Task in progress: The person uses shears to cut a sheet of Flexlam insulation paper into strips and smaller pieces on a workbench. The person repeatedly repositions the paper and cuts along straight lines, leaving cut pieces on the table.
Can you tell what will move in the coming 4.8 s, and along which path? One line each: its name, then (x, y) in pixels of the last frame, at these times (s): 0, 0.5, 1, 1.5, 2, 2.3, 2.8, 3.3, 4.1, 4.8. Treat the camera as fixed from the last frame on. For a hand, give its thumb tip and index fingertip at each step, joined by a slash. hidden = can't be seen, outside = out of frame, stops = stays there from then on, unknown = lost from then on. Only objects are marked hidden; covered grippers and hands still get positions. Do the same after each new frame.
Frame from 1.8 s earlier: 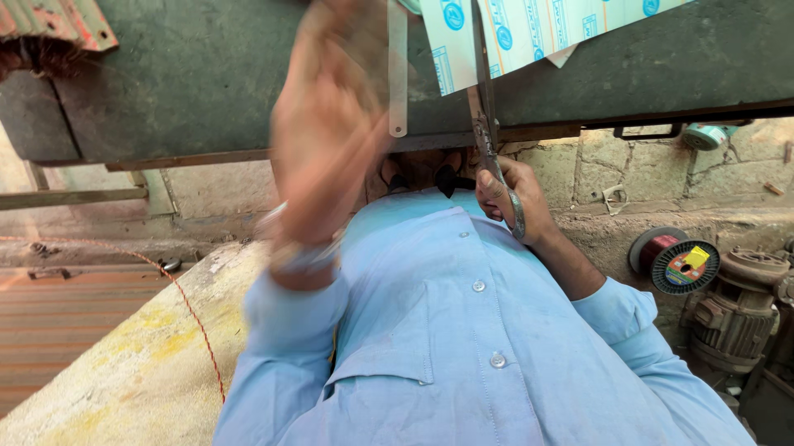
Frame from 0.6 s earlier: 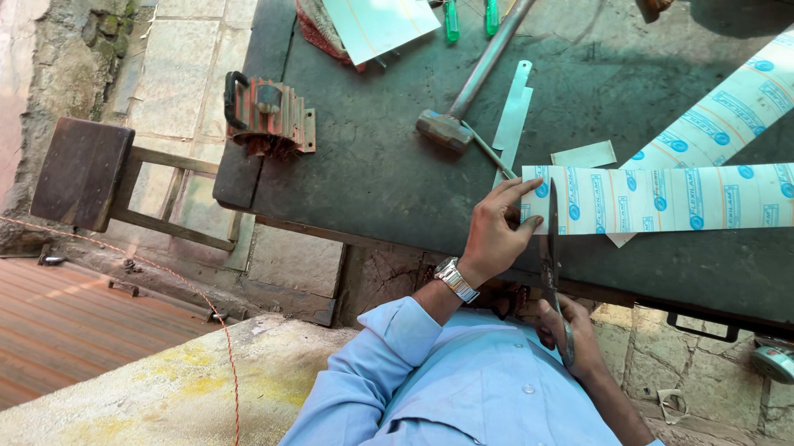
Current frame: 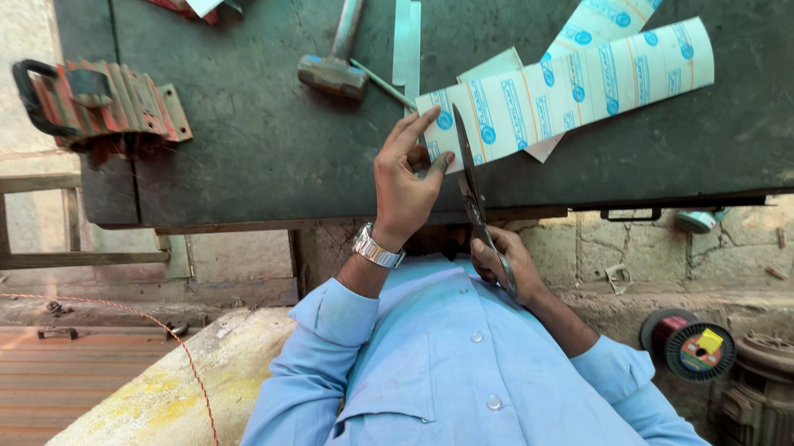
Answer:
long printed insulation paper strip: (568, 89) (564, 91) (563, 93) (561, 91) (562, 90) (563, 91) (575, 101) (579, 101) (583, 97) (583, 95)
left hand: (448, 158)/(436, 105) (452, 157)/(440, 105) (453, 156)/(440, 106) (454, 154)/(441, 104) (454, 154)/(442, 104) (454, 154)/(442, 105) (463, 165)/(452, 112) (464, 168)/(453, 116) (465, 170)/(454, 116) (464, 177)/(453, 128)
right hand: (473, 241)/(479, 256) (475, 242)/(478, 257) (472, 242)/(478, 257) (470, 240)/(477, 254) (468, 239)/(476, 254) (467, 239)/(475, 255) (470, 235)/(475, 250) (473, 232)/(477, 250) (469, 232)/(473, 249) (468, 224)/(471, 239)

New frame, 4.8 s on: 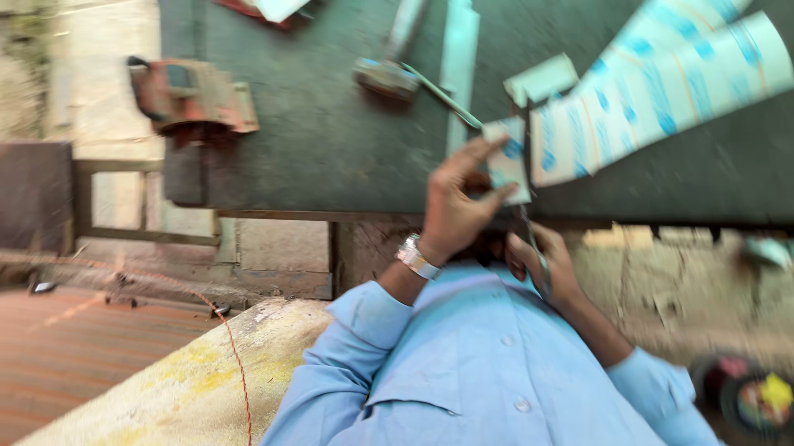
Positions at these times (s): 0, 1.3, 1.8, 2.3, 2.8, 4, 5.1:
large metal shears: (525, 208) (523, 220) (523, 212) (526, 214) (525, 212) (525, 205) (595, 209)
long printed insulation paper strip: (645, 107) (636, 110) (631, 114) (631, 117) (631, 115) (636, 105) (628, 105)
small insulation paper piece with blue logo: hidden hidden hidden hidden hidden (505, 173) (505, 68)
left hand: (511, 185)/(504, 136) (501, 172)/(505, 147) (500, 168)/(500, 128) (504, 169)/(504, 131) (504, 168)/(502, 130) (503, 169)/(503, 129) (485, 158)/(456, 124)
right hand: (510, 234)/(512, 250) (519, 247)/(508, 249) (519, 241)/(512, 247) (523, 240)/(515, 248) (523, 237)/(516, 250) (511, 235)/(512, 250) (577, 246)/(582, 266)

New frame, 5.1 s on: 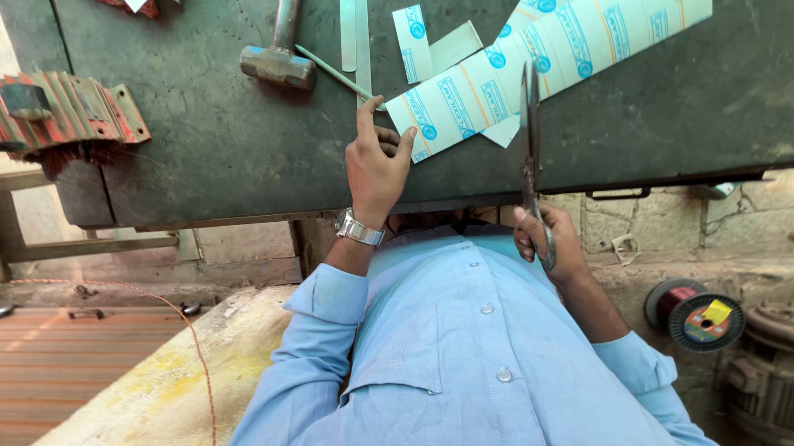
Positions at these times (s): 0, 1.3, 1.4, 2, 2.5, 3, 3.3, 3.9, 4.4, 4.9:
large metal shears: (531, 171) (501, 201) (487, 202) (452, 187) (449, 181) (444, 173) (444, 171) (445, 171) stops
long printed insulation paper strip: (548, 59) (547, 30) (544, 31) (533, 15) (545, 21) (538, 28) (528, 32) (499, 72) (464, 89) (456, 96)
left hand: (414, 133)/(378, 100) (422, 135)/(400, 88) (421, 132)/(403, 89) (409, 103)/(395, 69) (416, 106)/(405, 71) (415, 106)/(405, 70) (415, 106)/(405, 70) (418, 107)/(407, 74) (424, 100)/(407, 80) (425, 102)/(407, 90)
right hand: (518, 211)/(525, 230) (509, 247)/(509, 255) (489, 243)/(489, 251) (443, 233)/(449, 244) (437, 226)/(446, 241) (435, 215)/(444, 234) (436, 213)/(445, 231) (438, 211)/(441, 226) (440, 208)/(442, 222) (444, 206)/(446, 224)

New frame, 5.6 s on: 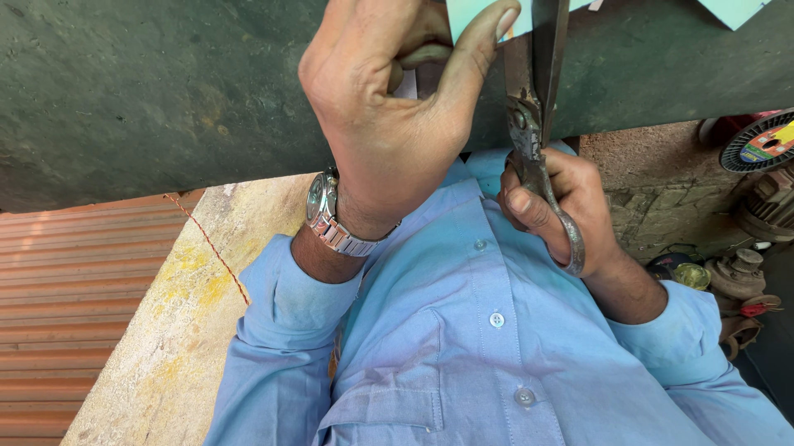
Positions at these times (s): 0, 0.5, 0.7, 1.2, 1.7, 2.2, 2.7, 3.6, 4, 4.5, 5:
large metal shears: (527, 121) (529, 116) (530, 116) (531, 117) (533, 118) (542, 118) (545, 116) stops
long printed insulation paper strip: (578, 4) outside outside outside outside (643, 5) outside outside (626, 11) (633, 16) (646, 7)
left hand: (502, 9)/(446, 45) (509, 11)/(463, 0) (510, 9)/(464, 16) (512, 9)/(469, 28) (516, 13)/(464, 32) (530, 47)/outside (533, 51)/outside (547, 54)/outside (546, 59)/outside (552, 65)/outside (548, 73)/outside
right hand: (517, 201)/(515, 207) (516, 203)/(516, 205) (516, 201)/(517, 203) (512, 199)/(516, 201) (510, 199)/(515, 199) (519, 200)/(521, 197) (519, 196)/(523, 201) (515, 193)/(518, 197) (523, 191)/(521, 195) (525, 184)/(520, 192) (520, 185)/(516, 190)

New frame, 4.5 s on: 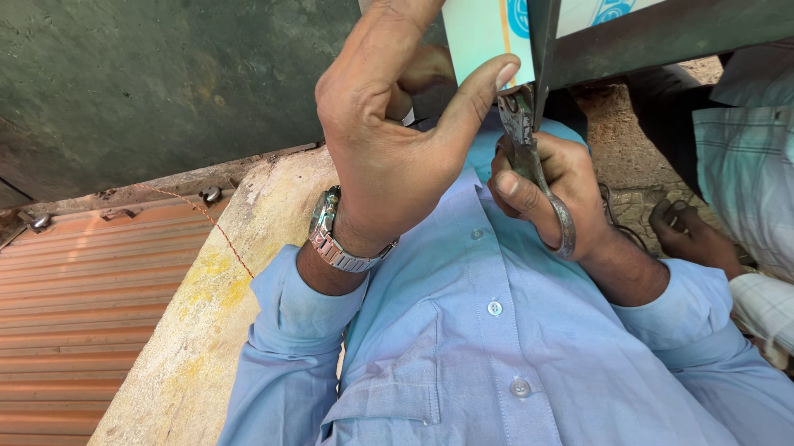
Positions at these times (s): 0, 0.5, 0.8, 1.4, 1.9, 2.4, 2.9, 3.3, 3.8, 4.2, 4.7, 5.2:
large metal shears: (521, 111) (522, 110) (520, 109) (525, 110) (531, 110) (531, 103) (526, 109) (524, 107) (533, 104) (698, 59) (622, 85) (612, 119)
long printed insulation paper strip: (602, 12) (612, 2) (614, 0) outside outside outside outside outside outside outside outside outside
small insulation paper piece with orange stripe: hidden hidden hidden hidden hidden hidden hidden hidden (506, 49) outside stops
left hand: (504, 63)/outside (501, 71)/outside (503, 68)/outside (504, 79)/outside (504, 87)/outside (506, 97)/outside (507, 124)/outside (510, 121)/outside (529, 127)/outside outside (575, 55)/outside (563, 24)/outside
right hand: (502, 180)/(505, 190) (499, 182)/(502, 189) (497, 180)/(500, 187) (493, 171)/(502, 175) (496, 170)/(501, 179) (498, 171)/(503, 185) (497, 173)/(497, 179) (499, 167)/(489, 173) (507, 169)/(503, 183) (630, 157)/(631, 185) (595, 161)/(596, 180) (629, 203)/(603, 187)

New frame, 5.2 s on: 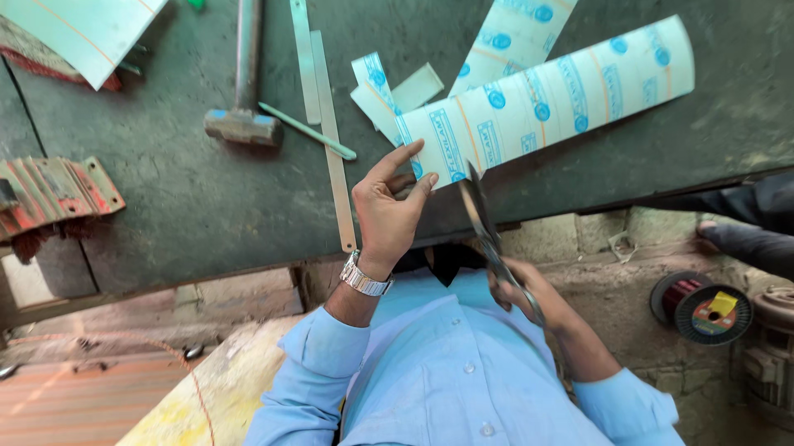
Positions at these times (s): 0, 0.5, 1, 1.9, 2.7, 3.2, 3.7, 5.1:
large metal shears: (489, 242) (468, 218) (464, 214) stops
long printed insulation paper strip: (548, 104) (551, 105) (536, 119) (524, 124) (530, 117) (538, 106) (537, 102) (533, 108)
right hand: (501, 291)/(495, 289) (472, 263)/(473, 269) (469, 261)/(472, 269) (471, 261)/(470, 267) (471, 258)/(472, 267) (465, 257)/(468, 268) (466, 255)/(472, 270) (457, 253)/(463, 265)

